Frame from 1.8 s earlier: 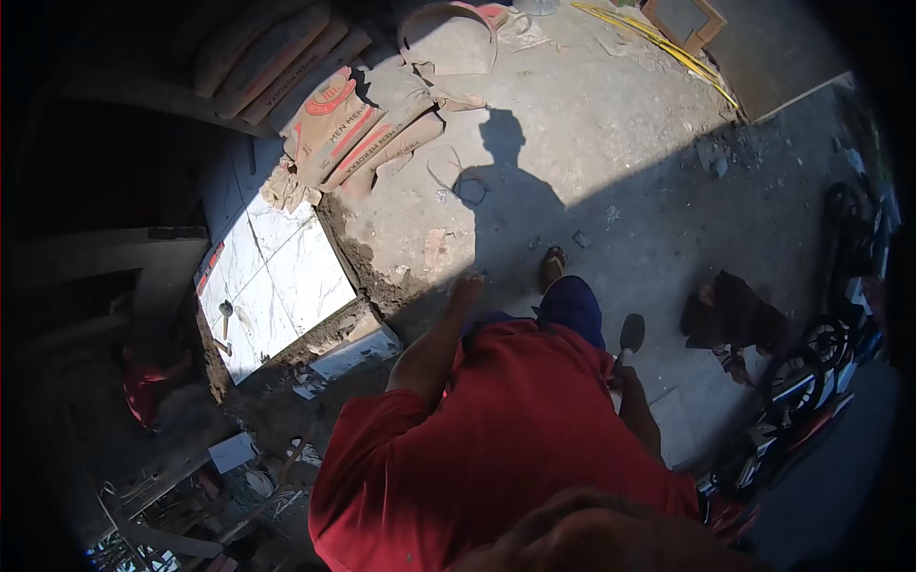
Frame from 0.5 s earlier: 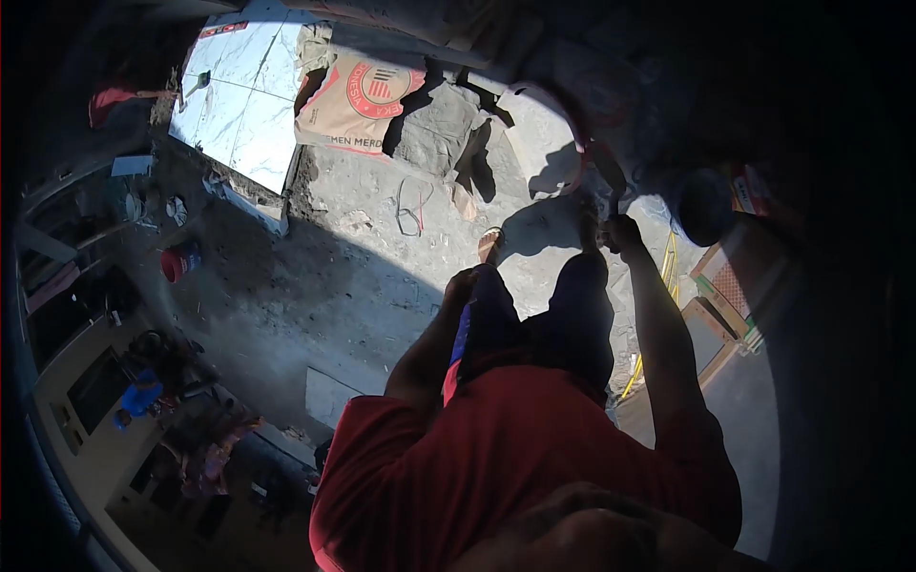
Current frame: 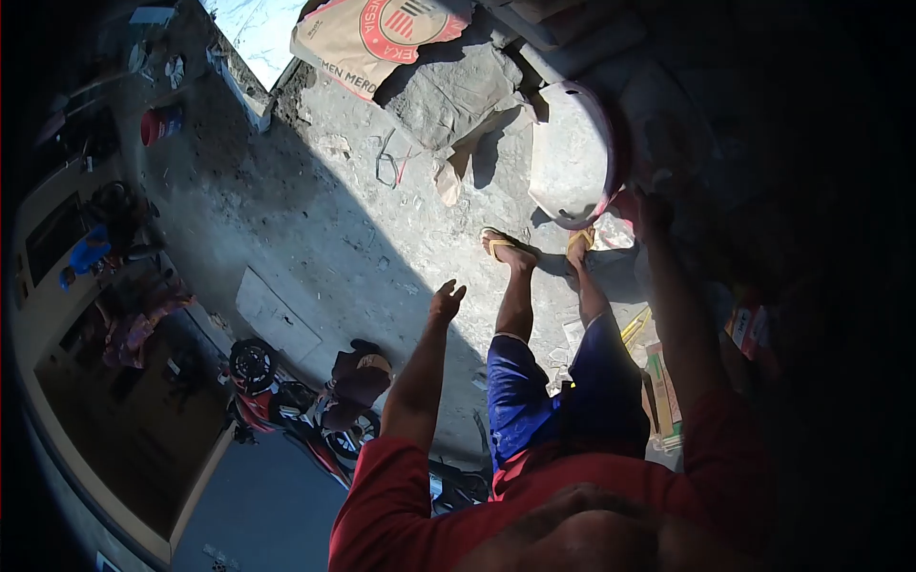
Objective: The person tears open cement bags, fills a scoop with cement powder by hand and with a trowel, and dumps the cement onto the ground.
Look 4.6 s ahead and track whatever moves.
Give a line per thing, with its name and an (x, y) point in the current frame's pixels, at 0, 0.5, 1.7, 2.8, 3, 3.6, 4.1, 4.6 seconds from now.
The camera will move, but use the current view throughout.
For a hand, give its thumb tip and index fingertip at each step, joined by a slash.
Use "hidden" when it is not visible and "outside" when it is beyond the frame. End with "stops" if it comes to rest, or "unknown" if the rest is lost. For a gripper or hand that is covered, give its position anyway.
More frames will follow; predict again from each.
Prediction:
pink plastic basin: (577, 154) (568, 154) (556, 160) (538, 163) (533, 175) (544, 169) (543, 163) (544, 155)
torn brown paper cement bag: (401, 54) (428, 97) (428, 62) (439, 63) (439, 62) (442, 61) (452, 62) (439, 61)
left hand: (463, 285)/(451, 277) (448, 183)/(433, 177) (459, 207)/(459, 195) (452, 198)/(462, 192) (450, 198)/(460, 192) (450, 196)/(461, 192) (458, 191)/(471, 184) (451, 196)/(460, 194)
right hand: (627, 196)/(641, 196) (599, 163)/(622, 146) (580, 203)/(581, 197) (556, 205)/(559, 210) (556, 217)/(556, 219) (564, 211)/(564, 216) (561, 202)/(560, 206) (568, 192)/(563, 201)

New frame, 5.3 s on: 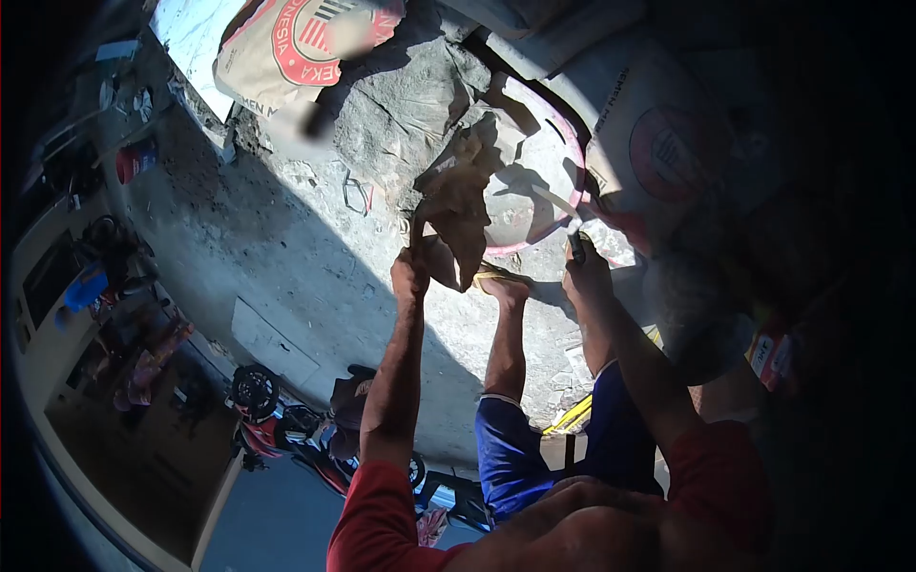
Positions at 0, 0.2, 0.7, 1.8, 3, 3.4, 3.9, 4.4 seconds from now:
metal trowel: (561, 207) (492, 218) (491, 215) (368, 20) (406, 121) (391, 29) (399, 18) (394, 17)
torn brown paper cement bag: (343, 74) (342, 75) (327, 80) (328, 70) (243, 47) (300, 42) (286, 47) (263, 34)
left hand: (419, 253)/(419, 255) (424, 247)/(426, 250) (429, 244)/(427, 250) (433, 248)/(437, 249) (184, 56)/(187, 63) outside outside (226, 4)/(229, 8)
right hand: (570, 261)/(579, 244) (517, 255)/(515, 231) (516, 257)/(511, 235) (356, 63)/(394, 70) (365, 185)/(380, 184) (343, 80)/(369, 81) (358, 55)/(367, 58) (356, 51)/(356, 62)

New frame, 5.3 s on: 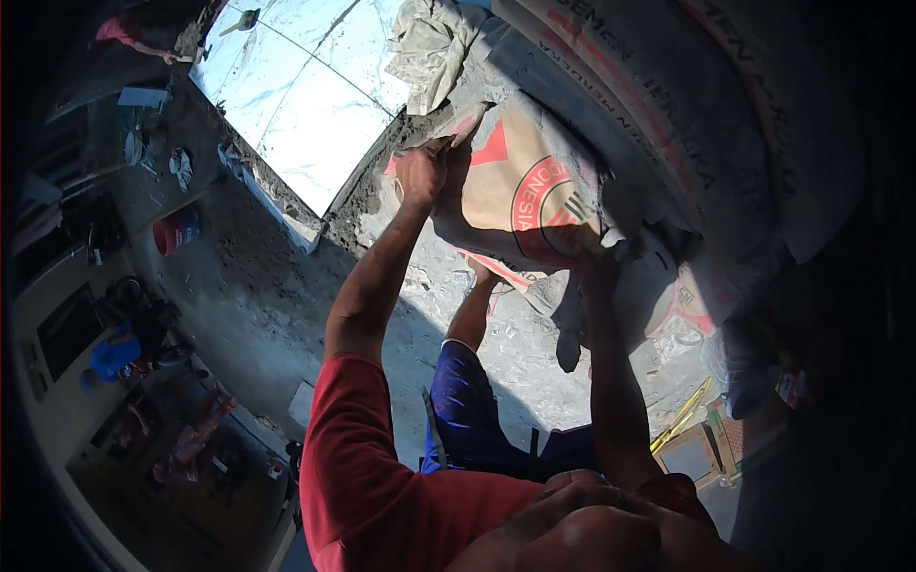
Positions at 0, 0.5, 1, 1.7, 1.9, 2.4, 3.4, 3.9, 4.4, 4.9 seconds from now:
metal trowel: (618, 214) (641, 242) (643, 257) (651, 265) (650, 265) (653, 277) (657, 286) (651, 281) (645, 277) (642, 270)
torn brown paper cement bag: (508, 193) (528, 208) (534, 213) (542, 216) (545, 220) (557, 230) (568, 234) (569, 233) (573, 233) (565, 233)
left hand: (446, 145)/(447, 140) (481, 174)/(488, 166) (497, 190)/(504, 180) (513, 216)/(519, 204) (512, 217)/(522, 203) (519, 234)/(533, 216) (531, 244)/(545, 226) (528, 239)/(543, 216) (506, 208)/(516, 187) (515, 195)/(513, 186)
right hand: (579, 245)/(588, 255) (597, 273)/(603, 292) (602, 288)/(608, 296) (612, 295)/(617, 298) (612, 295)/(617, 299) (620, 310)/(622, 313) (624, 304)/(625, 307) (625, 309)/(626, 312) (612, 286)/(615, 290) (614, 290)/(617, 293)

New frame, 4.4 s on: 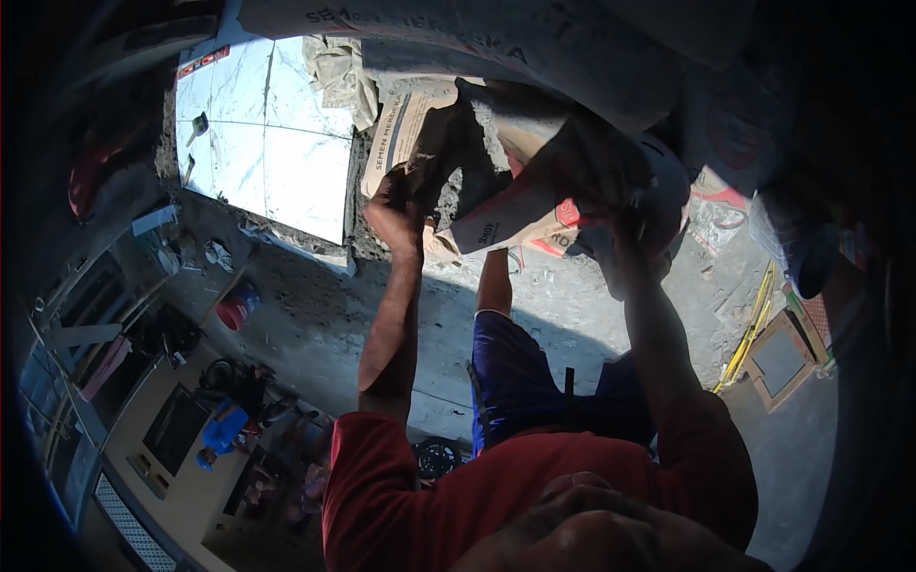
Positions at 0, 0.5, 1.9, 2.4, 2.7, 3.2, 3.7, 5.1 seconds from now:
metal trowel: (633, 174) (627, 169) (636, 175) (640, 174) (639, 174) (648, 193) (727, 262) (669, 200)
torn brown paper cement bag: (498, 172) (493, 171) (508, 184) (509, 175) (505, 178) (507, 186) (529, 180) (529, 180)
left hand: (396, 191)/(396, 171) (398, 177)/(397, 169) (437, 224)/(435, 190) (428, 212)/(434, 182) (391, 187)/(387, 158) (415, 151)/(360, 145) (530, 423)/(498, 427) (707, 324)/(705, 316)
right hand: (601, 198)/(609, 200) (606, 200)/(614, 202) (608, 205)/(617, 207) (612, 206)/(620, 209) (612, 207)/(623, 208) (620, 220)/(628, 221) (728, 292)/(737, 270) (675, 222)/(668, 205)

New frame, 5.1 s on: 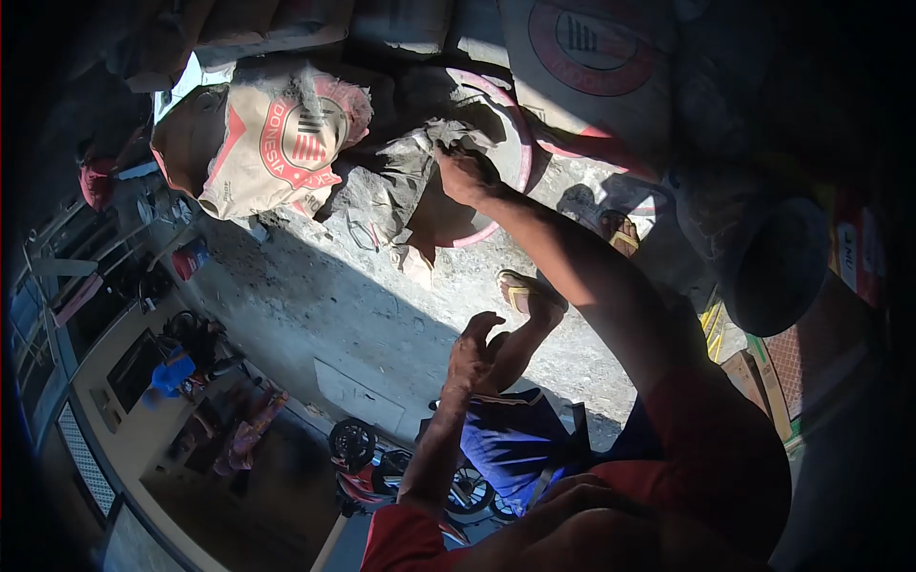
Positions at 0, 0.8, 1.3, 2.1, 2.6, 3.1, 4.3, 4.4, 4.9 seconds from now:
metal trowel: (434, 140) (455, 123) (443, 164) (408, 180) (403, 156) (375, 187) (335, 187) (343, 181) (365, 148)
torn brown paper cement bag: (286, 143) (286, 143) (297, 157) stops
left hand: (503, 333)/(500, 321) (398, 253)/(357, 252) (392, 271)/(379, 270) (414, 259)/(399, 261) (411, 261)/(396, 264) (392, 249)/(379, 249) (417, 259)/(406, 251) (418, 258)/(408, 250) (417, 257)/(393, 254)
right hand: (446, 170)/(439, 149) (499, 131)/(489, 120) (484, 172)/(467, 156) (453, 196)/(430, 170) (454, 177)/(431, 151) (426, 190)/(396, 177) (375, 180)/(346, 178) (373, 181)/(346, 177) (406, 162)/(391, 140)

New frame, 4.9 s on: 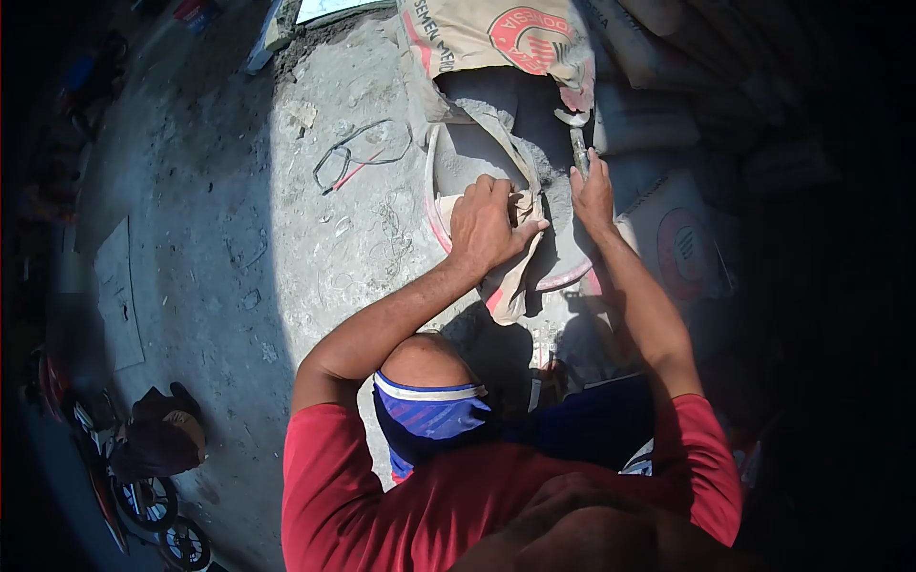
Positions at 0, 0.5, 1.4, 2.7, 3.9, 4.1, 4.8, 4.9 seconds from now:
metal trowel: (574, 126) (580, 125) (573, 130) (523, 98) (585, 135) (577, 152) (557, 114) (545, 107)
torn brown paper cement bag: (501, 54) (490, 56) (476, 61) (477, 48) (487, 56) (484, 57) (456, 54) (455, 53)
left hand: (537, 226)/(513, 195) (531, 225)/(509, 180) (526, 229)/(504, 179) (516, 231)/(495, 182) (510, 227)/(492, 180) (506, 228)/(499, 189) stops
right hand: (575, 169)/(594, 148) (574, 130)/(588, 122) (565, 146)/(574, 138) (511, 104)/(530, 100) (579, 154)/(582, 157) (582, 187)/(588, 184) (573, 165)/(584, 143) (565, 162)/(575, 138)

